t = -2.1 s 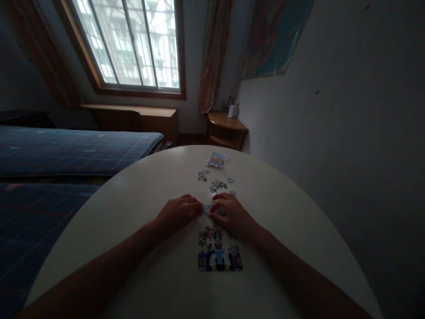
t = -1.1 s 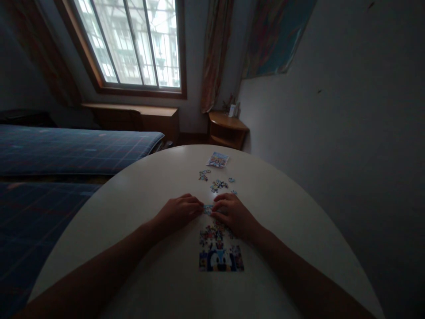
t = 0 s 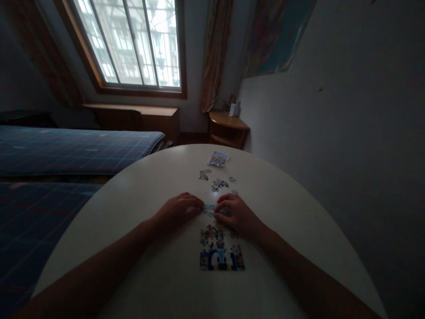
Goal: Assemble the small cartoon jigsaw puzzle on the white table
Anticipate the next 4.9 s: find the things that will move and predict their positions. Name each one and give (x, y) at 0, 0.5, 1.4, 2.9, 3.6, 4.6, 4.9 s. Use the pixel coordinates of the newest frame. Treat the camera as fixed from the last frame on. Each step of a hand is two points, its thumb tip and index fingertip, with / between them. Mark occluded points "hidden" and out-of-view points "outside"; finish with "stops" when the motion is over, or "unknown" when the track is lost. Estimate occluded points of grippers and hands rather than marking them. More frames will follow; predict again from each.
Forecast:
left hand: (200, 210)/(204, 209) (201, 210)/(204, 211) (201, 210)/(205, 211) (207, 216)/(209, 217) (207, 216)/(209, 216) (210, 215)/(208, 217) (208, 218)/(209, 219)
right hand: (215, 216)/(215, 213) (214, 217)/(214, 214) (213, 217)/(213, 214) (223, 218)/(221, 214) (220, 218)/(218, 217) (220, 217)/(223, 219) (220, 218)/(221, 220)

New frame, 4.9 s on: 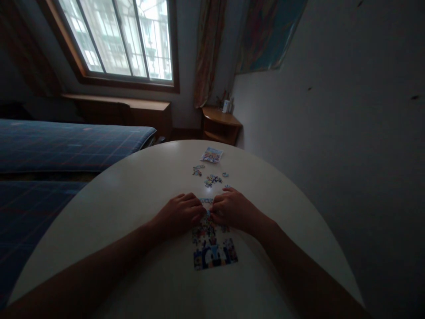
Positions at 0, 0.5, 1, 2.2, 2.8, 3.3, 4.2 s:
left hand: (202, 214)/(202, 215) (200, 217)/(201, 218) (204, 229)/(216, 220) (204, 234)/(218, 223) (204, 236)/(216, 224) (200, 269)/(213, 210) (200, 265)/(214, 217)
right hand: (213, 214)/(214, 216) (214, 213)/(212, 216) (221, 218)/(214, 216) (219, 224)/(217, 227) (217, 224)/(215, 227) (225, 230)/(214, 214) (227, 221)/(223, 217)

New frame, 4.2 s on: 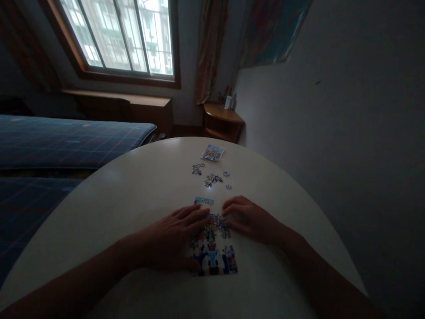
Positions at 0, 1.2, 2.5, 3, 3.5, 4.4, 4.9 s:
blue patterned puzzle piece: hidden hidden hidden hidden (222, 210) (216, 220) (214, 221)
right hand: (227, 223)/(223, 218) (224, 217)/(224, 220) (221, 218)/(218, 214) (221, 218)/(219, 214) (227, 210)/(225, 211) (217, 224)/(217, 216) (217, 225)/(215, 219)

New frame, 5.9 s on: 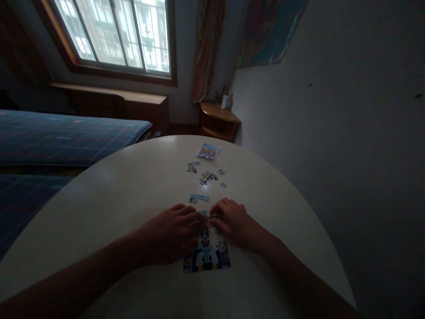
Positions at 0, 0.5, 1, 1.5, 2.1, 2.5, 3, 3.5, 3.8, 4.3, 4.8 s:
left hand: (197, 240)/(210, 229) (198, 240)/(210, 228) (197, 241)/(210, 228) (197, 240)/(210, 228) (197, 240)/(210, 229) (197, 239)/(211, 228) (197, 239)/(210, 230) (202, 229)/(209, 225) (202, 229)/(208, 227) (203, 229)/(208, 226) (205, 229)/(216, 223)
right hand: (213, 221)/(211, 216) (213, 221)/(212, 215) (212, 220)/(211, 216) (213, 221)/(210, 216) (213, 220)/(210, 217) (215, 218)/(211, 217) (216, 214)/(211, 216) stops

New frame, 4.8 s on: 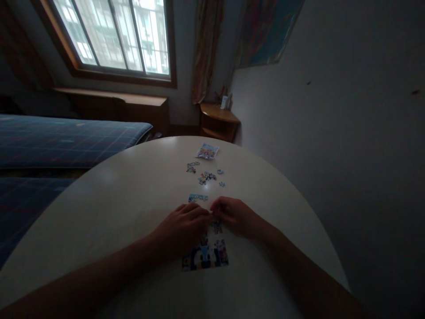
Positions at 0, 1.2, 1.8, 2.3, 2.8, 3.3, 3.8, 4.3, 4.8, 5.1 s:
dark multicolored puzzle piece: hidden (201, 207) (175, 209) stops
left hand: (204, 227)/(216, 221) (199, 211)/(204, 208) (174, 208)/(172, 208) (203, 244)/(220, 229) (202, 253)/(220, 230) (202, 254)/(220, 228) (202, 252)/(220, 228) (202, 253)/(222, 230) (202, 251)/(223, 232) (202, 245)/(221, 229)
right hand: (214, 213)/(211, 212) (215, 217)/(215, 218) (224, 232)/(222, 229) (226, 233)/(225, 235) (228, 237)/(227, 243) (228, 231)/(223, 237) (225, 233)/(221, 232) (223, 233)/(222, 231) (225, 231)/(223, 229) (224, 231)/(221, 228)

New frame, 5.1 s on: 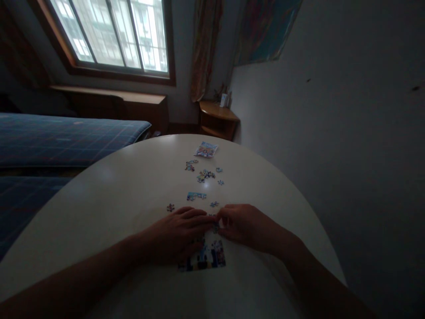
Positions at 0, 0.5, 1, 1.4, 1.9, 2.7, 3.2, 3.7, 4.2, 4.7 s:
left hand: (200, 243)/(219, 228) (202, 242)/(213, 231) (201, 244)/(214, 233) (204, 258)/(219, 231) (205, 259)/(220, 231) (205, 261)/(221, 231) (206, 261)/(222, 231) (206, 260)/(222, 230) (203, 258)/(218, 231) (203, 256)/(219, 231)
right hand: (222, 229)/(219, 226) (219, 218)/(213, 214) (220, 227)/(215, 221) (221, 216)/(216, 217) (217, 214)/(211, 216) (213, 212)/(213, 212) (221, 213)/(217, 217) (223, 221)/(218, 220) (222, 224)/(214, 219) (214, 216)/(213, 214)

